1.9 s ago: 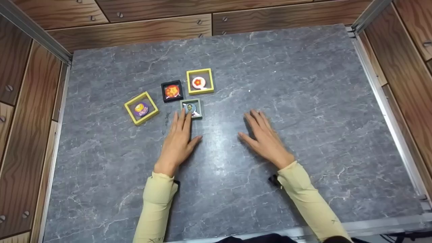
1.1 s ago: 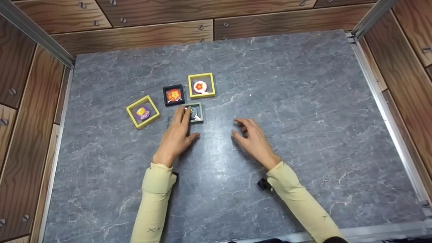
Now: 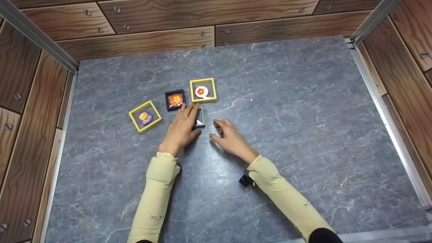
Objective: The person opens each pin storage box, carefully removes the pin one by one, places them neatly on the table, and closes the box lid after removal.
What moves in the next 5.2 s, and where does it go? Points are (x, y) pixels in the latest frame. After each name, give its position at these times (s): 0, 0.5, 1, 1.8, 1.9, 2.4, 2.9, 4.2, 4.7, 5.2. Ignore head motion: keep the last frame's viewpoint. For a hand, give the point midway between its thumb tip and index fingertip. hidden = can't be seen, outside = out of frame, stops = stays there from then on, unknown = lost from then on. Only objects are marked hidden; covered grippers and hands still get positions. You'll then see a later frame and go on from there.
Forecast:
green square pin box: (199, 118) (199, 118) (202, 119) (211, 125) (212, 126) (213, 130) (218, 134) (224, 140) (224, 141) (220, 141)
round blue portrait pin: hidden hidden hidden (209, 127) (209, 128) (210, 131) (214, 135) hidden hidden hidden
left hand: (206, 121) (208, 120) (209, 119) (219, 126) (219, 128) (221, 131) (227, 136) (235, 143) (233, 144) (228, 143)
right hand: (218, 130) (218, 131) (218, 131) (223, 127) (223, 129) (226, 132) (228, 131) (233, 139) stops

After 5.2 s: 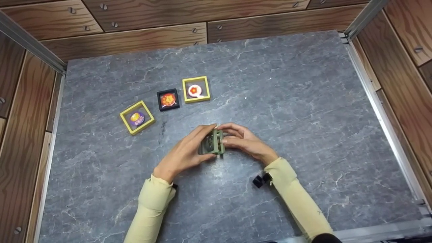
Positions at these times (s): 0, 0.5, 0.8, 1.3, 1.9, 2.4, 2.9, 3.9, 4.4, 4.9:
green square pin box: (213, 142) (211, 142) (210, 142) (209, 142) (208, 142) (206, 142) (205, 143) (204, 145) (204, 145) (200, 146)
left hand: (222, 143) (221, 144) (220, 143) (218, 142) (212, 144) (208, 145) stops
right hand: (226, 137) (223, 143) (222, 144) (223, 144) (222, 145) (221, 145) (221, 145) (220, 145) (217, 141) (209, 145)

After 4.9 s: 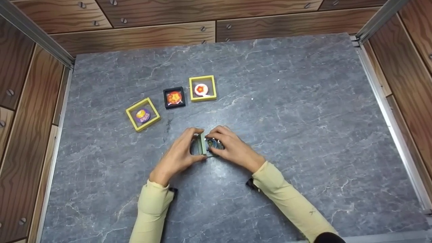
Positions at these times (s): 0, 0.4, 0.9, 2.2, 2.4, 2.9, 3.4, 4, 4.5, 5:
round blue portrait pin: (213, 144) (213, 144) hidden hidden (213, 145) (223, 142) (243, 138) (266, 131) (272, 132) (275, 134)
right hand: (214, 145) (213, 146) (214, 150) (215, 148) (215, 147) (226, 145) (244, 140) (267, 133) (272, 134) (275, 136)

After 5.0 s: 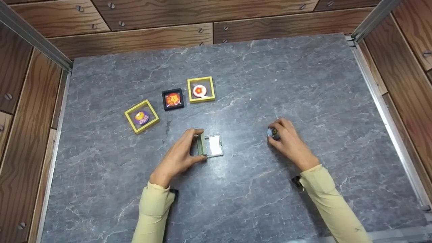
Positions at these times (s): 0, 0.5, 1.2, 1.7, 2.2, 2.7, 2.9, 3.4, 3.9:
right hand: (274, 135) (273, 136) (273, 136) (272, 134) (271, 134) (267, 130) (265, 129) (248, 130) (229, 132)

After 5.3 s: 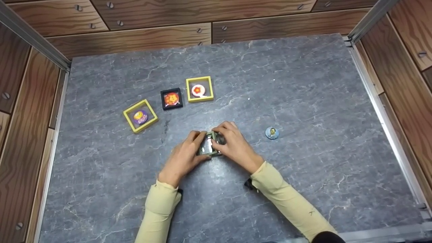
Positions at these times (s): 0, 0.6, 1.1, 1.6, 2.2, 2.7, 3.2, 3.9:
left hand: (215, 146) (217, 146) (218, 147) (218, 146) (218, 147) (217, 146) (217, 144) (193, 121)

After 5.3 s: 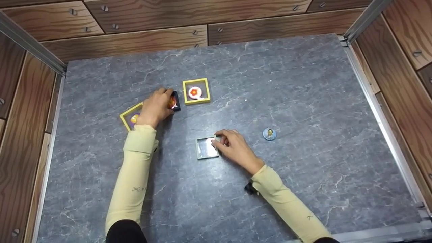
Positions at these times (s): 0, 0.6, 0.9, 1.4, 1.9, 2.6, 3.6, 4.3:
black box with orange pin: (173, 102) (176, 109) (179, 113) (189, 122) (196, 134) (207, 144) stops
left hand: (181, 105) (184, 112) (188, 116) (198, 125) (206, 136) (216, 146) (216, 136) (218, 144)

